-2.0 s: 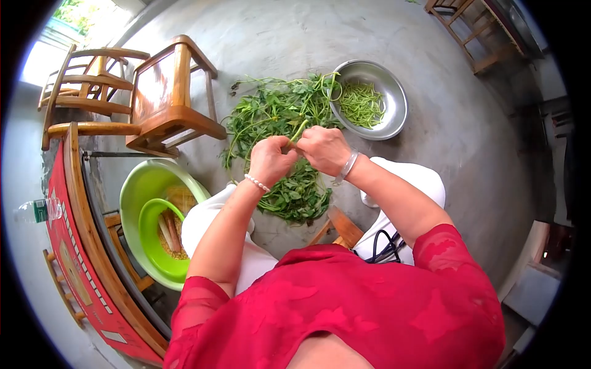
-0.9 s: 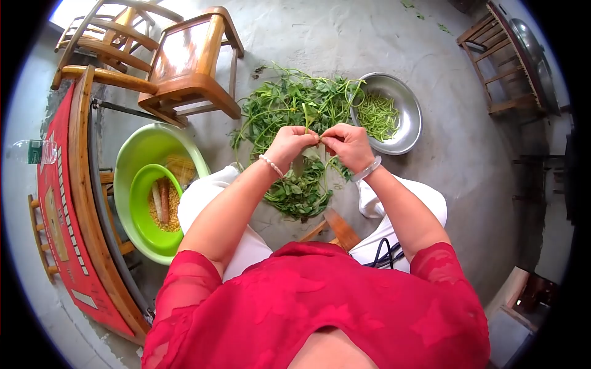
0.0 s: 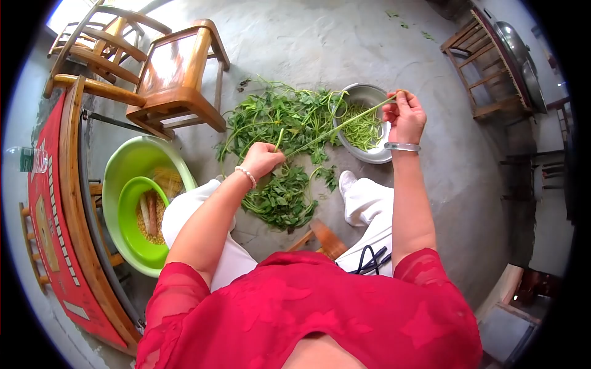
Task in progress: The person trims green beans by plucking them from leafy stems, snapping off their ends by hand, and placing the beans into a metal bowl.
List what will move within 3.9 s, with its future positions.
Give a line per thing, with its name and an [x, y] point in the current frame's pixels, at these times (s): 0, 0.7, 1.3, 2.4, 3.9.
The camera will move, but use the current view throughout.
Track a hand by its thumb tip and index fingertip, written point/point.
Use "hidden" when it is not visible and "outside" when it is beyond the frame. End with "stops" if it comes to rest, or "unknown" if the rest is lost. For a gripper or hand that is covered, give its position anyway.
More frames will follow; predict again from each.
thin green stem: [337, 128] [410, 105] [318, 138] [322, 146] [310, 142]
thin green stem: [279, 140] [273, 149] [290, 135] [298, 144] [282, 134]
left hand: [283, 159]/[282, 161] [267, 163]/[269, 159] [307, 152]/[307, 150] [311, 158]/[309, 158] [303, 143]/[303, 136]
right hand: [402, 91]/[398, 91] [437, 94]/[434, 93] [334, 117]/[331, 112] [332, 123]/[329, 125] [314, 146]/[314, 143]

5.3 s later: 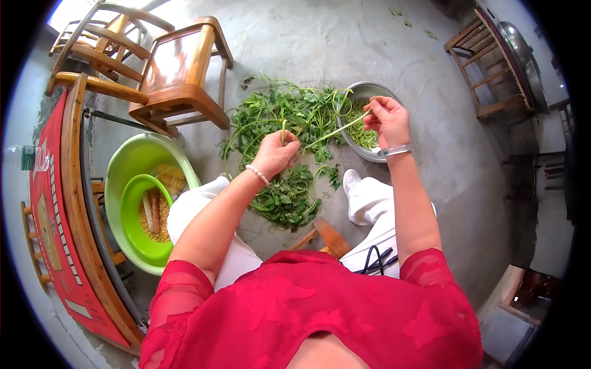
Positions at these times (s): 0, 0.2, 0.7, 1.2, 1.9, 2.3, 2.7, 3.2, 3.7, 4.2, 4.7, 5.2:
thin green stem: [336, 132] [375, 107] [330, 139] [315, 156] [325, 144] [325, 148] [318, 146] [316, 142] [322, 145] [369, 114] [330, 136] [323, 139]
thin green stem: [284, 132] [282, 138] [297, 139] [300, 141] [303, 144] [301, 145] [303, 142] [295, 135] [301, 143] [294, 145] [298, 137] [298, 137]
left hand: [299, 143]/[297, 145] [286, 149]/[284, 150] [311, 151]/[312, 146] [305, 158]/[305, 153] [313, 157]/[311, 154] [314, 159]/[311, 158] [316, 156]/[314, 154] [312, 144]/[311, 140] [310, 151]/[308, 148] [302, 156]/[299, 153] [316, 148]/[316, 146] [308, 150]/[309, 152]
right hand: [373, 101]/[371, 100] [403, 93]/[401, 92] [347, 115]/[344, 113] [335, 155]/[328, 147] [338, 124]/[337, 126] [399, 104]/[405, 96] [319, 144]/[319, 144] [317, 148]/[315, 146] [328, 131]/[326, 131] [381, 100]/[382, 100] [343, 119]/[346, 123] [333, 139]/[335, 131]

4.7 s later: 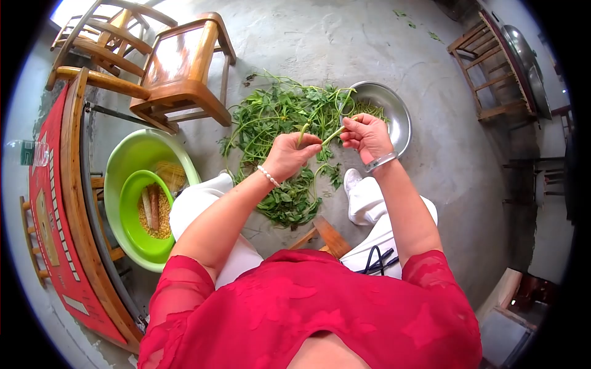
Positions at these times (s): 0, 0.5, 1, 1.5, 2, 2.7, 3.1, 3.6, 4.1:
thin green stem: [333, 136] [326, 138] [321, 142] [331, 137] [323, 139] [321, 146] [333, 139] hidden hidden
thin green stem: [301, 136] [301, 136] [301, 136] [301, 136] [301, 136] [306, 139] [308, 144] [309, 147] [332, 136]
left hand: [319, 147]/[319, 145] [311, 149]/[312, 150] [310, 146]/[311, 154] [314, 148]/[316, 155] [316, 145]/[316, 146] [316, 146]/[316, 145] [315, 154]/[314, 151] stops
right hand: [347, 118]/[350, 122] [337, 138]/[338, 131] [331, 145]/[328, 139] [358, 112]/[355, 111] [326, 139]/[326, 141] [321, 153]/[322, 157] [347, 122]/[344, 125] [352, 127]/[352, 112] [357, 122]/[355, 121]

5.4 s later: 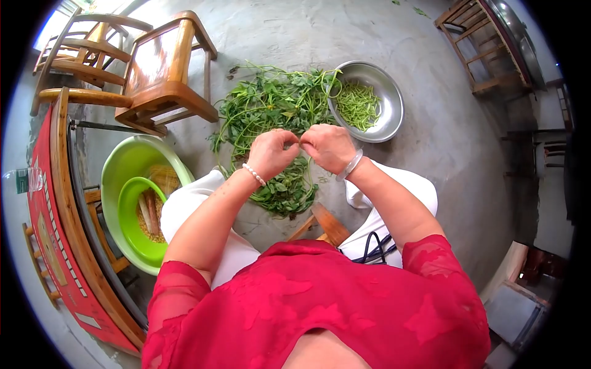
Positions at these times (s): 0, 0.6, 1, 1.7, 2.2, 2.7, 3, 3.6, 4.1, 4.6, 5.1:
thin green stem: [300, 143] [295, 144] [302, 133] [335, 106] [306, 131] [302, 139] [304, 137] [306, 134] [302, 127] [307, 129] [312, 128]
left hand: [296, 147]/[294, 143] [293, 143]/[294, 146] [291, 135]/[293, 137] [274, 122]/[276, 127] [300, 141]/[300, 130] [294, 145]/[292, 141] [299, 143]/[297, 141] [299, 138]/[295, 138] [297, 130]/[296, 122] [297, 126]/[297, 123] [295, 128]/[296, 127]
right hand: [306, 145]/[308, 144] [299, 143]/[298, 142] [312, 116]/[311, 118] [368, 76]/[366, 77] [317, 110]/[315, 105] [313, 141]/[312, 138] [307, 129]/[307, 130] [341, 102]/[342, 97] [305, 133]/[306, 129] [312, 118]/[310, 121] [327, 103]/[327, 107]

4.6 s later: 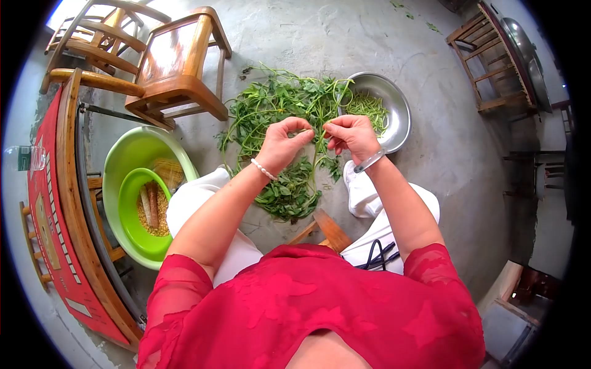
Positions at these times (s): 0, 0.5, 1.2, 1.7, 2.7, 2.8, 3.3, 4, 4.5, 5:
thin green stem: [321, 135] [326, 135] [320, 142] [319, 139] [332, 131] [324, 139] [316, 137] [318, 132] [322, 133] [332, 119]
left hand: [313, 131]/[312, 128] [309, 133]/[311, 132] [313, 146]/[311, 146] [317, 145]/[316, 147] [318, 148]/[318, 153] [316, 147]/[317, 152] [317, 144]/[316, 143] [314, 136]/[311, 134] [308, 133]/[310, 135] [310, 128]/[312, 129]
right hand: [327, 125]/[325, 128] [342, 111]/[342, 115] [329, 142]/[330, 141] [322, 131]/[319, 133] [349, 105]/[345, 106] [368, 95]/[366, 93] [319, 135]/[318, 135] [326, 127]/[324, 130] [334, 118]/[332, 119] [347, 109]/[346, 107]

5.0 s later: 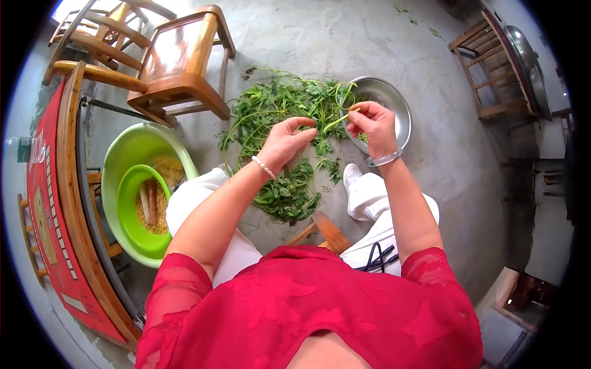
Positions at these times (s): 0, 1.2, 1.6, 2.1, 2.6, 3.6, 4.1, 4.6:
thin green stem: [336, 122] [328, 135] [322, 131] [322, 141] [320, 138] [326, 133] [322, 138] [318, 146]
left hand: [314, 130]/[316, 131] [319, 145]/[318, 148] [318, 139]/[317, 139] [315, 149]/[313, 145] [314, 137]/[312, 138] [320, 139]/[322, 140] [319, 141]/[319, 139] [312, 149]/[314, 150]
right hand: [352, 113]/[351, 111] [357, 108]/[354, 106] [334, 130]/[333, 130] [328, 136]/[328, 138] [327, 137]/[325, 139] [333, 131]/[329, 129] [331, 141]/[329, 136] [323, 152]/[319, 150]

